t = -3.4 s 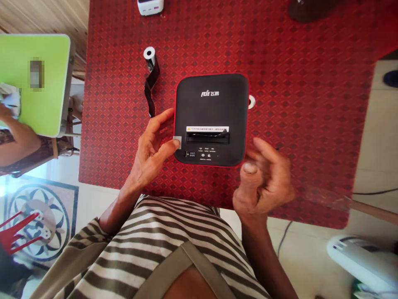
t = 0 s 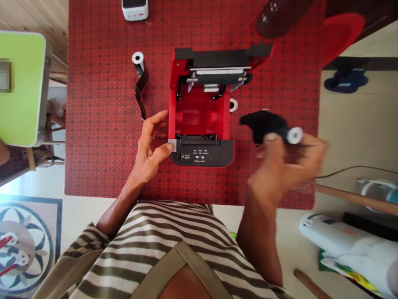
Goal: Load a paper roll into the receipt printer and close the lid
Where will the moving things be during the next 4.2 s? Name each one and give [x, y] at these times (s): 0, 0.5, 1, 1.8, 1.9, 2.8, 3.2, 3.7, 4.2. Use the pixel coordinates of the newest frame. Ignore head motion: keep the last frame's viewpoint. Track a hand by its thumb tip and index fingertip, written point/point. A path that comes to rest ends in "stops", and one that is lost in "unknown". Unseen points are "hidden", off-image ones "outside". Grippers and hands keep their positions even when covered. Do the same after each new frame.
black paper roll with white ends: [233, 105] [233, 105] [233, 105] [368, 104] [363, 129] [199, 128] [199, 121] [196, 120] [195, 125]

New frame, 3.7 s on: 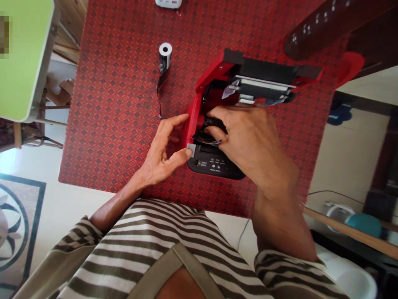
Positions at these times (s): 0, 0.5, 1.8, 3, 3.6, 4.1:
black and red receipt printer with hinged lid: [219, 127] [226, 125] [229, 132] [225, 132] [224, 129] [222, 127]
left hand: [189, 155]/[189, 118] [192, 147]/[191, 110] [198, 137]/[196, 102] [192, 148]/[192, 115] [192, 149]/[189, 115] [187, 152]/[185, 116]
right hand: [208, 124]/[202, 129] [222, 155]/[207, 142] [234, 163]/[255, 138] [231, 174]/[274, 155] [246, 172]/[281, 150] [214, 123]/[205, 126]

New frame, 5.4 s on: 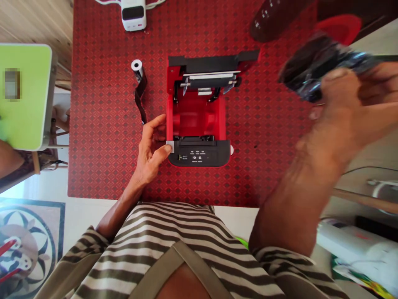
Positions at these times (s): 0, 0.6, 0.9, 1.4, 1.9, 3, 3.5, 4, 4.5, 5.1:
black paper roll with white ends: [231, 149] [231, 149] [231, 149] [231, 151] [295, 145] [194, 122] [191, 124] [192, 122] stops
black paper roll with white ends: [336, 68] [237, 114] stops
right hand: [337, 76]/[324, 65] [220, 119]/[234, 116] [227, 130]/[243, 112] [215, 152]/[219, 147] [276, 156]/[263, 137] [194, 129]/[192, 128] [192, 127]/[192, 132] [188, 121]/[187, 122] [194, 140]/[186, 146] [204, 134]/[197, 147]

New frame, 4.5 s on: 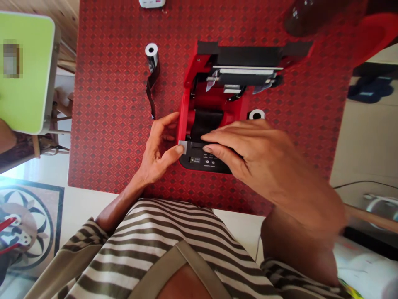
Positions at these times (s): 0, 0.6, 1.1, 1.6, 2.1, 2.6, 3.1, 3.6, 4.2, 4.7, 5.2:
black paper roll with white ends: [208, 121] [212, 122] [218, 125] [215, 118] [219, 119] [215, 117] [214, 117] [219, 124] [214, 124] [212, 128] hidden
left hand: [180, 151]/[177, 115] [178, 148]/[177, 117] [205, 159]/[207, 117] [225, 158]/[208, 145] [220, 152]/[207, 142] [221, 160]/[205, 137] [205, 132]/[207, 126] [220, 147]/[218, 146] [215, 150]/[218, 145] [197, 79]/outside [192, 138]/[203, 124]
right hand: [207, 141]/[196, 147] [219, 136]/[209, 150] [240, 123]/[227, 131] [273, 133]/[258, 132] [230, 138]/[211, 147] [222, 139]/[205, 141] [228, 129]/[207, 133] [230, 142]/[217, 146] [225, 146]/[215, 154] [228, 150]/[214, 152] [228, 153]/[214, 154]

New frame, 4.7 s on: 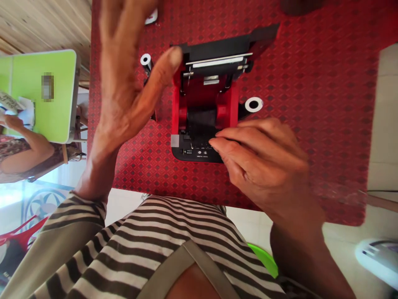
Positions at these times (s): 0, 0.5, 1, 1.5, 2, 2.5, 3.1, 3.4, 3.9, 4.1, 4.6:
black paper roll with white ends: [201, 121] hidden hidden hidden hidden hidden [200, 119] [197, 117] [199, 113] [209, 117] [256, 134]
left hand: [168, 79]/[177, 5] [178, 130]/[189, 117] [186, 157]/[189, 126] [189, 172]/[186, 129] [175, 141]/[172, 117] [173, 139]/[171, 117] [176, 144]/[171, 121] [175, 147]/[172, 119] stops
right hand: [220, 141]/[204, 144] [220, 144]/[203, 145] [217, 147]/[226, 109] [210, 159]/[226, 122] [224, 161]/[249, 130] [223, 163]/[242, 135] [243, 148]/[248, 125] [203, 115]/[191, 117] [201, 113]/[191, 114] [210, 120]/[203, 117] [242, 144]/[247, 129]

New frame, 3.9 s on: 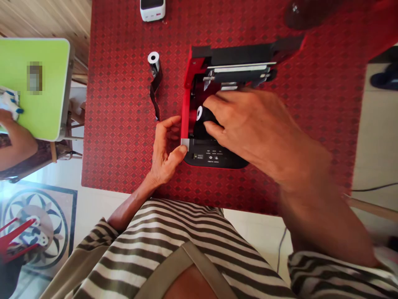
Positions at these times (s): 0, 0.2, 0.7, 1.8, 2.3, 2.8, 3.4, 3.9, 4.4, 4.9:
black paper roll with white ends: [208, 116] [222, 122] [262, 140] [252, 140] hidden hidden hidden hidden hidden hidden
black paper roll with white ends: [263, 113] [263, 113] [263, 113] [364, 100] [238, 139] [222, 120] [212, 120] [209, 117] [210, 120] [206, 126]
right hand: [210, 116]/[198, 117] [223, 125]/[214, 121] [247, 149]/[253, 134] [317, 114]/[323, 94] [219, 146]/[217, 142] [220, 134]/[209, 116] [214, 123]/[204, 122] [209, 119]/[201, 121] [208, 119]/[198, 125] [214, 117]/[199, 118]

